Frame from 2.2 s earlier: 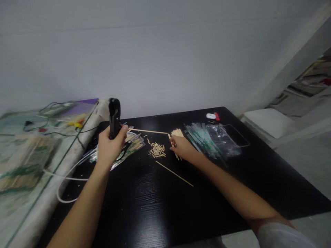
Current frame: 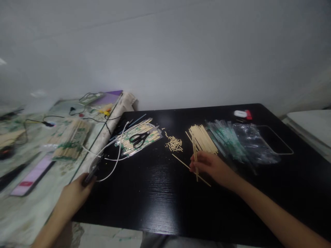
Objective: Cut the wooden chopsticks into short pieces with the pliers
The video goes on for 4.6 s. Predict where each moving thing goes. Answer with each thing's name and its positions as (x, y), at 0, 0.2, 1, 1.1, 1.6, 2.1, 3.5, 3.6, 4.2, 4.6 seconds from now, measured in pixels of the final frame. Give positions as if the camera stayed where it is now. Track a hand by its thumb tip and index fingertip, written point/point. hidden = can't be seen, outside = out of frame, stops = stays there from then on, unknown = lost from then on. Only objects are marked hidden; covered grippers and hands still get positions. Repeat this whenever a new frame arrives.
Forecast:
black cutting pliers: (90, 176) (84, 177) (100, 178) (104, 177) (166, 139) (165, 117) (174, 130) (176, 131) (172, 132) (167, 135)
wooden chopstick: (195, 157) (195, 157) (199, 158) (199, 158) (191, 147) (183, 141) (176, 151) stops
wooden chopstick: (193, 147) (193, 146) (195, 145) (194, 146) (189, 143) (181, 139) hidden hidden hidden hidden
left hand: (96, 176)/(92, 178) (91, 181)/(87, 184) (100, 183)/(96, 184) (104, 184)/(101, 185) (166, 146)/(164, 150) (174, 127)/(171, 130) (178, 145)/(177, 142) (176, 145)/(177, 142) (177, 146)/(176, 144) (177, 146)/(174, 146)
right hand: (193, 162)/(192, 161) (192, 162)/(192, 160) (196, 162)/(196, 161) (196, 163)/(195, 161) (186, 153)/(185, 146) (177, 149)/(178, 144) (172, 156)/(170, 157) (172, 156)/(170, 158) (173, 157)/(172, 160) (173, 157)/(173, 161)

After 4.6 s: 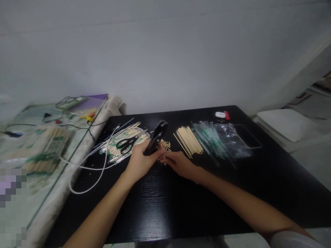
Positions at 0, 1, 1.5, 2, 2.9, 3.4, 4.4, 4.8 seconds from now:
black cutting pliers: (155, 138) (157, 141) (142, 146) (150, 152) (151, 152) (151, 152) (150, 153) (149, 149)
left hand: (165, 149)/(162, 149) (165, 150)/(163, 153) (136, 156)/(139, 144) (139, 161)/(145, 144) (135, 163)/(145, 148) (133, 163)/(145, 146) (131, 163)/(141, 152) (133, 159)/(142, 146)
right hand: (162, 160)/(162, 165) (163, 156)/(161, 161) (160, 156)/(161, 161) (160, 157)/(161, 159) stops

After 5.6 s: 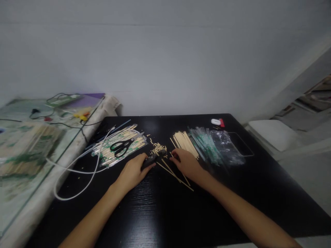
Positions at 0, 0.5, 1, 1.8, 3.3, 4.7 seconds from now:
black cutting pliers: (149, 161) (150, 161) (149, 162) (151, 170) (144, 158) (149, 164)
wooden chopstick: (171, 171) (171, 174) (172, 178) (173, 186) (164, 177) (156, 174)
left hand: (153, 163)/(149, 164) (152, 163)/(151, 165) (154, 164)/(149, 165) (153, 170)/(150, 171) (146, 156)/(140, 165) (157, 173)/(153, 175)
right hand: (172, 158)/(172, 156) (158, 159)/(158, 163) (157, 160)/(159, 167) (161, 162)/(160, 165) (163, 149)/(166, 151) (162, 152)/(164, 150)

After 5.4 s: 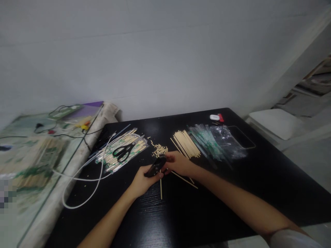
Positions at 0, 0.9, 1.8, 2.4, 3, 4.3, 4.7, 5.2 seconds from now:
black cutting pliers: (155, 167) (152, 159) (152, 158) (147, 159) (141, 155) (148, 159) (152, 161) (153, 163)
wooden chopstick: (179, 176) (179, 176) (179, 176) (172, 187) (159, 161) (162, 155) stops
left hand: (163, 174)/(161, 175) (160, 166)/(155, 172) (159, 165)/(157, 170) (154, 163)/(150, 170) (151, 160)/(145, 171) (150, 162)/(151, 159) (151, 164)/(153, 161) (153, 166)/(153, 165)
right hand: (157, 167)/(159, 165) (180, 159)/(180, 160) (172, 168)/(172, 164) (168, 173)/(161, 170) (170, 154)/(169, 157) (162, 157)/(157, 157) (162, 157)/(161, 163) (162, 158)/(163, 167)

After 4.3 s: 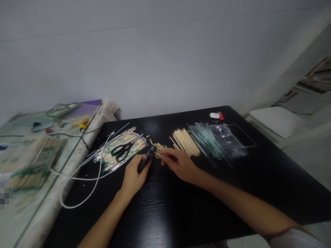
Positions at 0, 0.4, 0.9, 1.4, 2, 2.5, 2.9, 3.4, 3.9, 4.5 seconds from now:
black cutting pliers: (146, 158) (151, 160) (152, 162) (151, 162) (151, 162) (160, 141) (163, 139) stops
left hand: (149, 161)/(150, 158) (150, 163)/(152, 160) (151, 165)/(152, 164) (152, 165)/(152, 166) (152, 165)/(153, 164) (156, 148)/(156, 146) (159, 147)/(158, 147) (159, 148)/(158, 148) (159, 148)/(157, 150) (154, 149)/(153, 151)
right hand: (161, 156)/(156, 156) (161, 156)/(160, 162) (161, 157)/(161, 166) (161, 157)/(163, 167) (160, 158)/(162, 167) (169, 139)/(169, 146) (173, 137)/(174, 147) (173, 137)/(174, 146) (172, 136)/(174, 147) (172, 137)/(176, 149)

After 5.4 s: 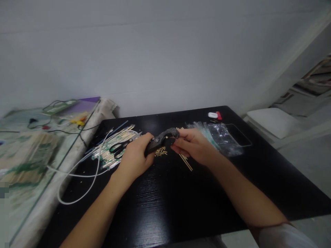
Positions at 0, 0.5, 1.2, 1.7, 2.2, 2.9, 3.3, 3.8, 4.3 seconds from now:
right hand: (169, 139)/(175, 149) (170, 140)/(171, 149) (167, 137)/(168, 144) (167, 137)/(168, 141) (166, 137)/(171, 146) (168, 136)/(169, 145) (168, 139)/(168, 146) (167, 137)/(166, 144) (165, 136)/(165, 141)

